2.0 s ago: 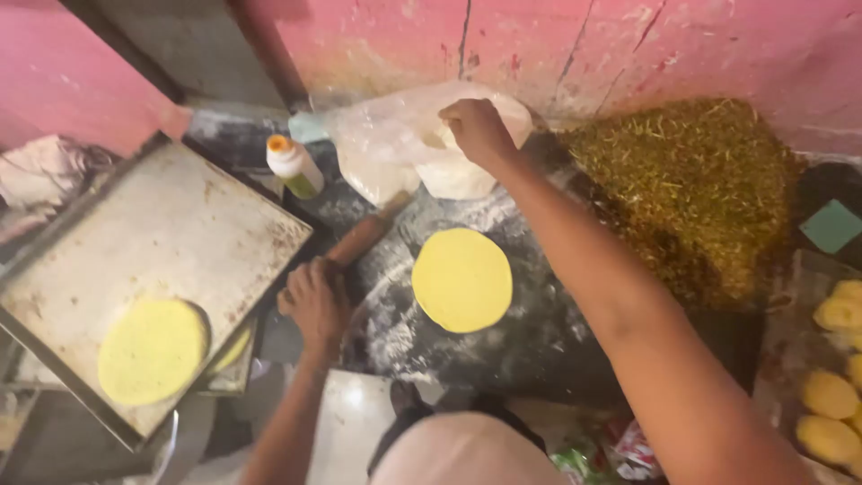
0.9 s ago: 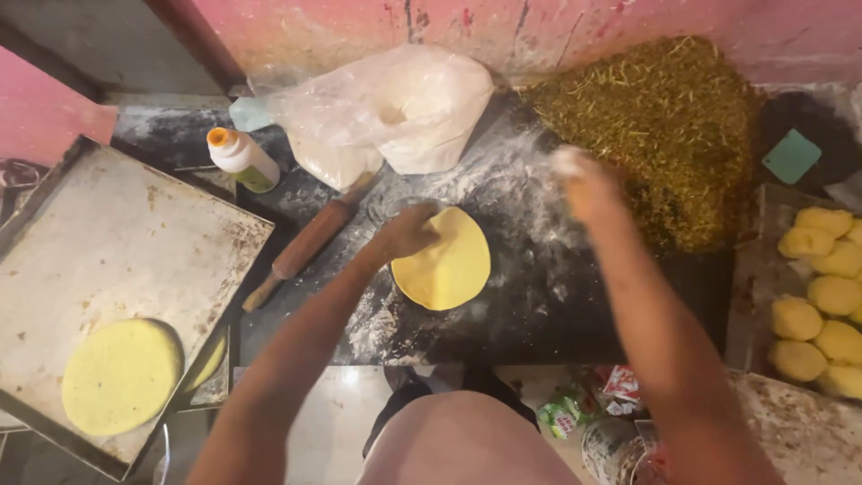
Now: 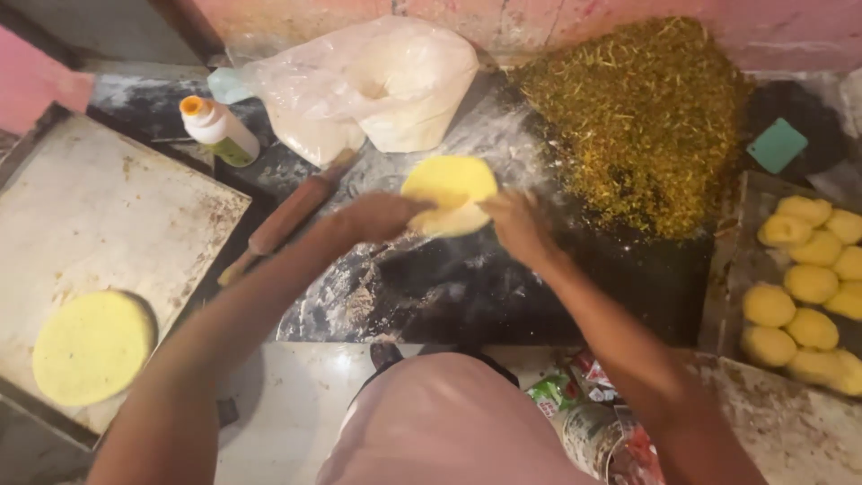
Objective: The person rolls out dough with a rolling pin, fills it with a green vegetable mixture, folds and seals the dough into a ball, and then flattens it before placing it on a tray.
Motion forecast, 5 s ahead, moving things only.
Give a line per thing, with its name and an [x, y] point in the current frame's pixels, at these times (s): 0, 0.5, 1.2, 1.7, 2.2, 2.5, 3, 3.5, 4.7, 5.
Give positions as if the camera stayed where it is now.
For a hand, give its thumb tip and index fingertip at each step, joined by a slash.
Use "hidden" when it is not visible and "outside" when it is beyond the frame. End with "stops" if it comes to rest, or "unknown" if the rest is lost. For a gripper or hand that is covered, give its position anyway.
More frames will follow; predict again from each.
handful of green vegetable filling: hidden hidden [724, 125] [736, 117] [713, 144] [786, 121] [575, 140] [450, 172] [518, 178] [518, 178]
left hand: [403, 219]/[434, 205] [435, 248]/[437, 218] [609, 102]/[577, 97] [676, 115]/[652, 107] [614, 117]/[599, 84] [406, 172]/[382, 141] [411, 182]/[412, 164] [402, 165]/[433, 155] [701, 97]/[692, 89] [516, 109]/[516, 84]
right hand: [499, 215]/[481, 203] [528, 227]/[553, 191] [720, 121]/[719, 115] [624, 188]/[679, 132] [632, 182]/[650, 144] [696, 139]/[723, 129] [566, 148]/[549, 141] [441, 204]/[437, 163] [766, 86]/[729, 73] [566, 170]/[563, 167]

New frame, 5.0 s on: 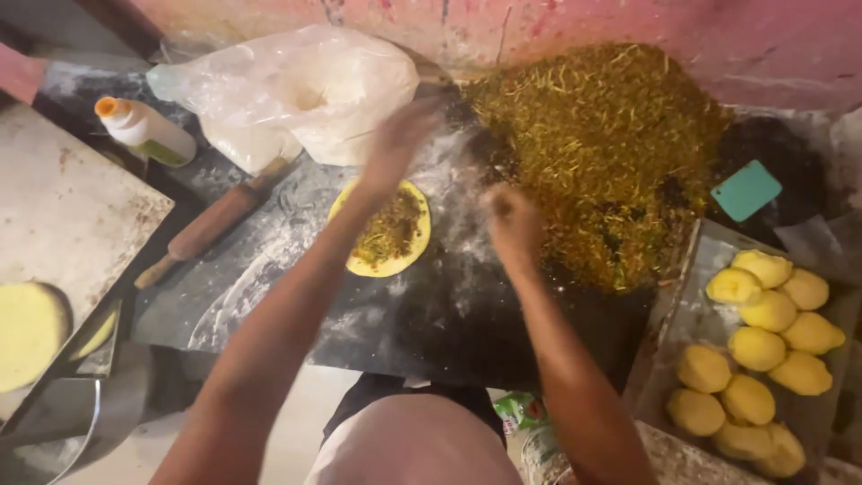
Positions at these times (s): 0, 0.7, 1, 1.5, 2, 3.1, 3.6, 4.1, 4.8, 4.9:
yellow dough round: [381, 229] [377, 228] [371, 225] [378, 229] [375, 217] [382, 208] [382, 212] [382, 220] stops
handful of green vegetable filling: [387, 226] [341, 237] [315, 239] [321, 253] [335, 225] [366, 214] [366, 220] [358, 231] [338, 238] [343, 238]
left hand: [429, 130]/[432, 102] [337, 221]/[342, 218] [323, 207]/[328, 201] [375, 202]/[374, 201] [372, 214]/[372, 204] [368, 201]/[365, 196] [367, 200]/[370, 192] [377, 201]/[376, 194] [375, 197]/[369, 189] [379, 199]/[369, 186]
right hand: [481, 197]/[486, 191] [413, 212]/[415, 205] [415, 220]/[415, 213] [385, 214]/[385, 204] [394, 200]/[382, 184] [365, 168]/[358, 164] [386, 161]/[374, 160] [400, 188]/[392, 194] [404, 192]/[400, 178] [411, 193]/[410, 183]

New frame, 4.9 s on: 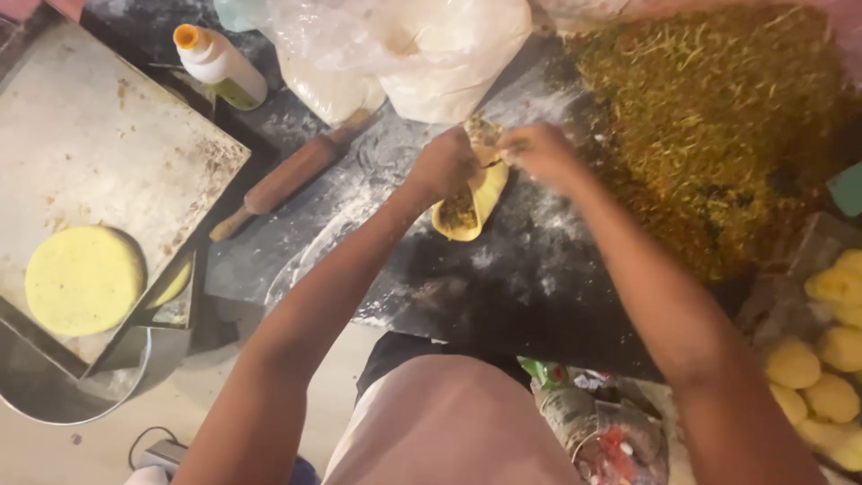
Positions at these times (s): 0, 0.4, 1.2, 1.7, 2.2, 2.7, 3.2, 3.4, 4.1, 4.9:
yellow dough round: [471, 191] [471, 194] [464, 195] [459, 209] [452, 223] [459, 212] [458, 212] [460, 214] [452, 213] [441, 210]
handful of green vegetable filling: [459, 207] [459, 208] [463, 206] [463, 220] [464, 218] [478, 203] [475, 202] [476, 203] [465, 209] hidden
left hand: [471, 165]/[461, 150] [471, 163]/[474, 160] [467, 162]/[467, 157] [441, 179]/[458, 162] [440, 234]/[430, 192] [442, 225]/[440, 188] [442, 224]/[440, 186] [442, 226]/[439, 188] [445, 219]/[444, 179] [444, 216]/[459, 183]
right hand: [504, 161]/[501, 149] [496, 181]/[488, 147] [466, 171]/[470, 162] [467, 175]/[465, 165] [450, 196]/[436, 189] [517, 187]/[518, 180] [486, 196]/[488, 187] [563, 181]/[553, 166] [473, 202]/[466, 193] [468, 218]/[459, 205]

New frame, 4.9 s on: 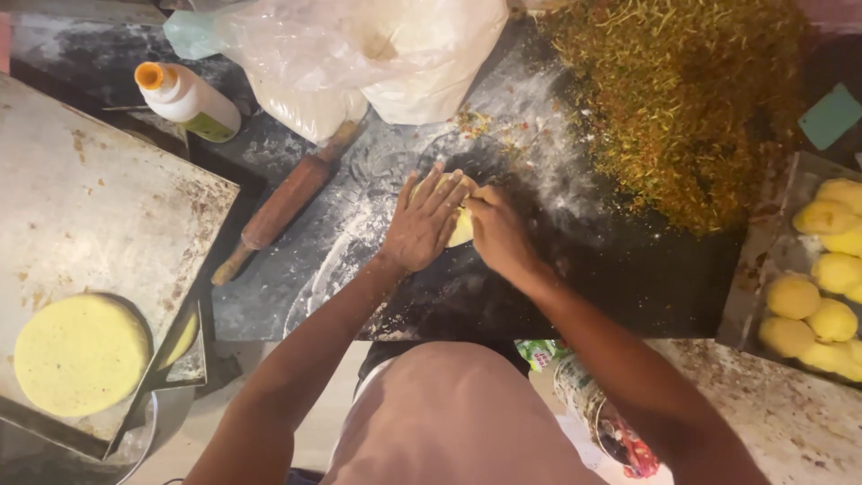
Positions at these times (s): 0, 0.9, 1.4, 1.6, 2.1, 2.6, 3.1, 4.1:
yellow dough round: [448, 210] [449, 207] [440, 210] [452, 209] [450, 205] [451, 197] [374, 214] [351, 236]
left hand: [453, 216]/[464, 181] [450, 211]/[458, 180] [440, 214]/[450, 178] [426, 220]/[418, 165] [424, 217]/[410, 161] [424, 217]/[426, 162] [329, 195]/[377, 185] [313, 230]/[340, 208]
right hand: [475, 214]/[464, 202] [465, 207]/[467, 193] [459, 209]/[454, 203] [450, 219]/[458, 195] [443, 208]/[445, 201] [466, 177]/[471, 173] [430, 170]/[410, 166] [406, 31]/[395, 22]

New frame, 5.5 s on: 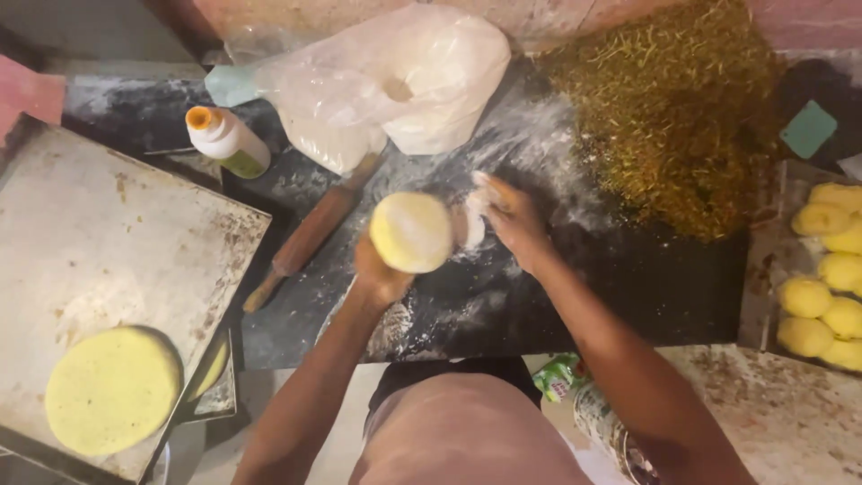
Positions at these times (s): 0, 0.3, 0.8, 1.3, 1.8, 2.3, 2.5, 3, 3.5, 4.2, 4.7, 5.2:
yellow dough round: [411, 233] [452, 217] [450, 222] [466, 209] [473, 216] [479, 220] [474, 214] [480, 225] [478, 242] [478, 216] [470, 229] [480, 220]
left hand: [381, 213]/[412, 199] [376, 201]/[400, 190] [377, 218]/[396, 216] [392, 211]/[412, 203] [402, 205]/[424, 193] [404, 246]/[422, 223] [409, 246]/[424, 224] [407, 207]/[431, 198] [400, 221]/[423, 210] [409, 253]/[426, 228] [410, 237]/[420, 218] [511, 272]/[460, 213]
right hand: [480, 203]/[478, 177] [475, 205]/[477, 184] [422, 178]/[422, 147] [450, 148]/[469, 102] [488, 199]/[493, 166] [437, 190]/[446, 148] [443, 187]/[450, 142] [470, 160]/[490, 119] [501, 218]/[506, 192] [432, 176]/[444, 132] [468, 198]/[461, 172] [475, 177]/[496, 132]

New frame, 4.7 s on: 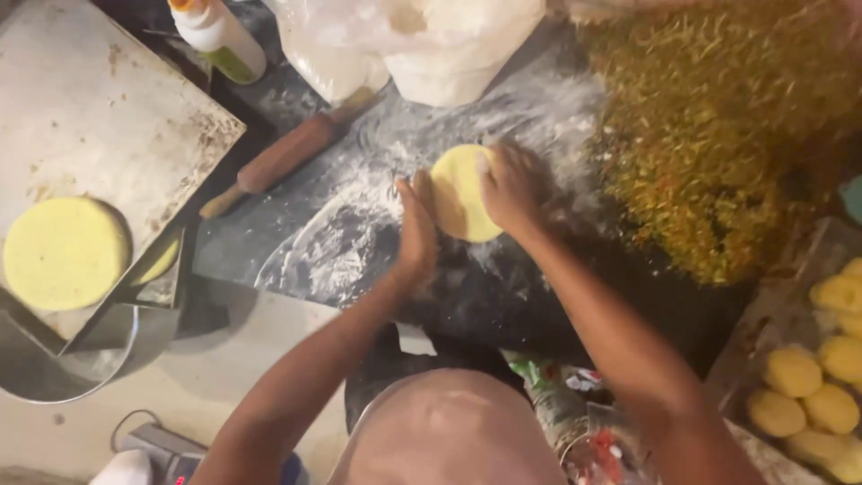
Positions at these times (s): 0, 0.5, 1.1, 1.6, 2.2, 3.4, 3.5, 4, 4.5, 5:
yellow dough round: [471, 193] [487, 187] [492, 175] [487, 156] [481, 181] [486, 184] [488, 188] [490, 192] [484, 190] [487, 178]
left hand: [398, 180]/[425, 165] [475, 251]/[440, 166] [474, 254]/[454, 206] [444, 184]/[429, 147] [429, 161]/[435, 135] [382, 203]/[420, 176] [381, 213]/[416, 187] [398, 216]/[422, 196] [384, 205]/[423, 189] [392, 207]/[420, 189]
right hand: [480, 157]/[483, 126] [496, 137]/[537, 90] [460, 114]/[482, 69] [477, 93]/[512, 41] [453, 99]/[479, 50] [444, 126]/[453, 80] [461, 136]/[467, 100] [439, 168]/[448, 116] [473, 142]/[497, 99] [434, 134]/[453, 89]

